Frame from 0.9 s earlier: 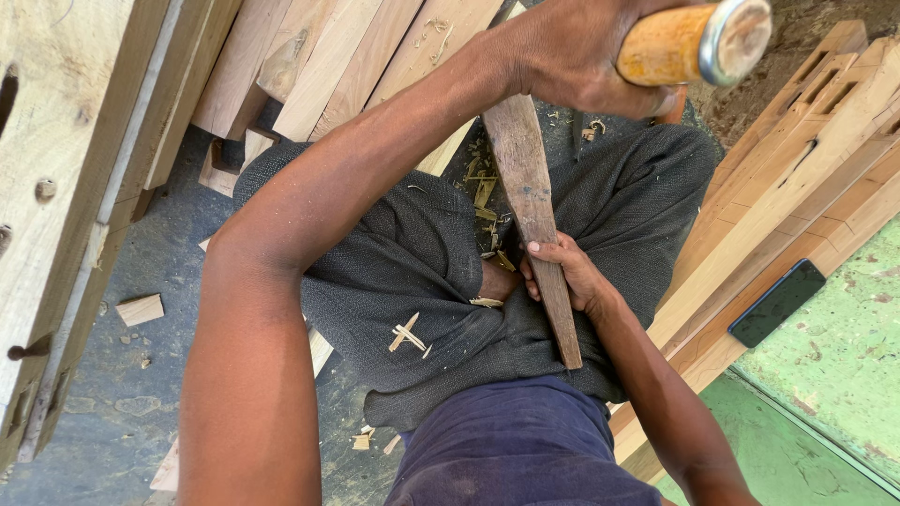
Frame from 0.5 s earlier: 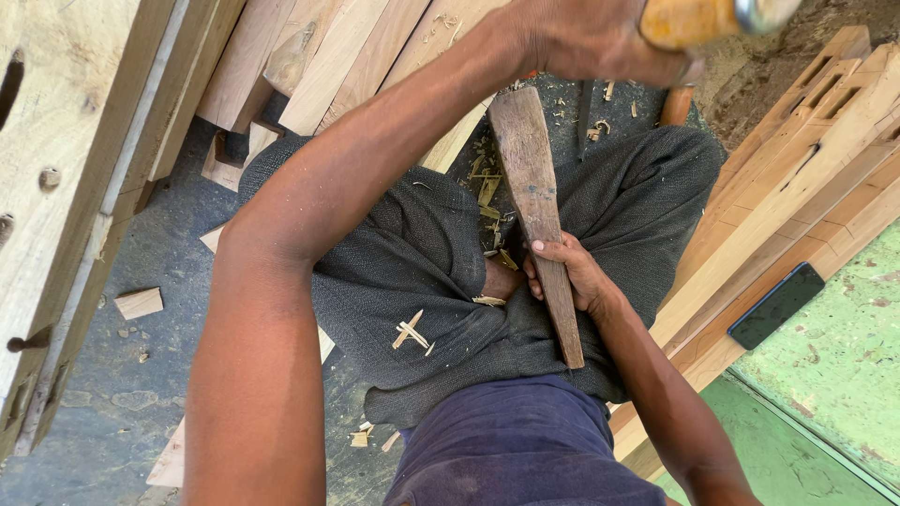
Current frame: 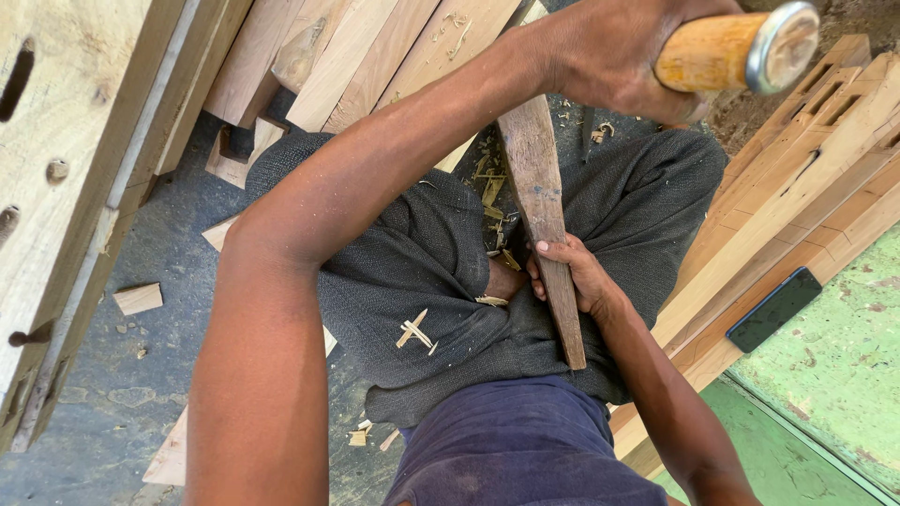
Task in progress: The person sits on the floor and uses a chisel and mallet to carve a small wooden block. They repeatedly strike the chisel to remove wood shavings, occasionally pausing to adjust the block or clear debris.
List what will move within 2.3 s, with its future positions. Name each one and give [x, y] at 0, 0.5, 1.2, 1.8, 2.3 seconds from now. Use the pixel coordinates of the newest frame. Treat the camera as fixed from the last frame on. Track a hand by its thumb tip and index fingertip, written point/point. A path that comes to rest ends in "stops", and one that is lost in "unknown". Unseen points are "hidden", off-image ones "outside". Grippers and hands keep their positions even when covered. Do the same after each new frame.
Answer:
chisel with orange wooden handle and metal ring: [714, 53] [722, 54] [695, 47] [671, 34] [633, 50]
dark wooden mallet: [541, 209] [625, 209] [886, 360] outside outside
left hand: [694, 122]/[735, 44] [691, 119]/[742, 33] [675, 114]/[714, 38] [658, 109]/[691, 28] [640, 110]/[649, 69]
right hand: [540, 244]/[533, 243] [595, 258]/[608, 230] [809, 306]/[898, 264] [813, 327]/[859, 291] [893, 369]/[881, 313]

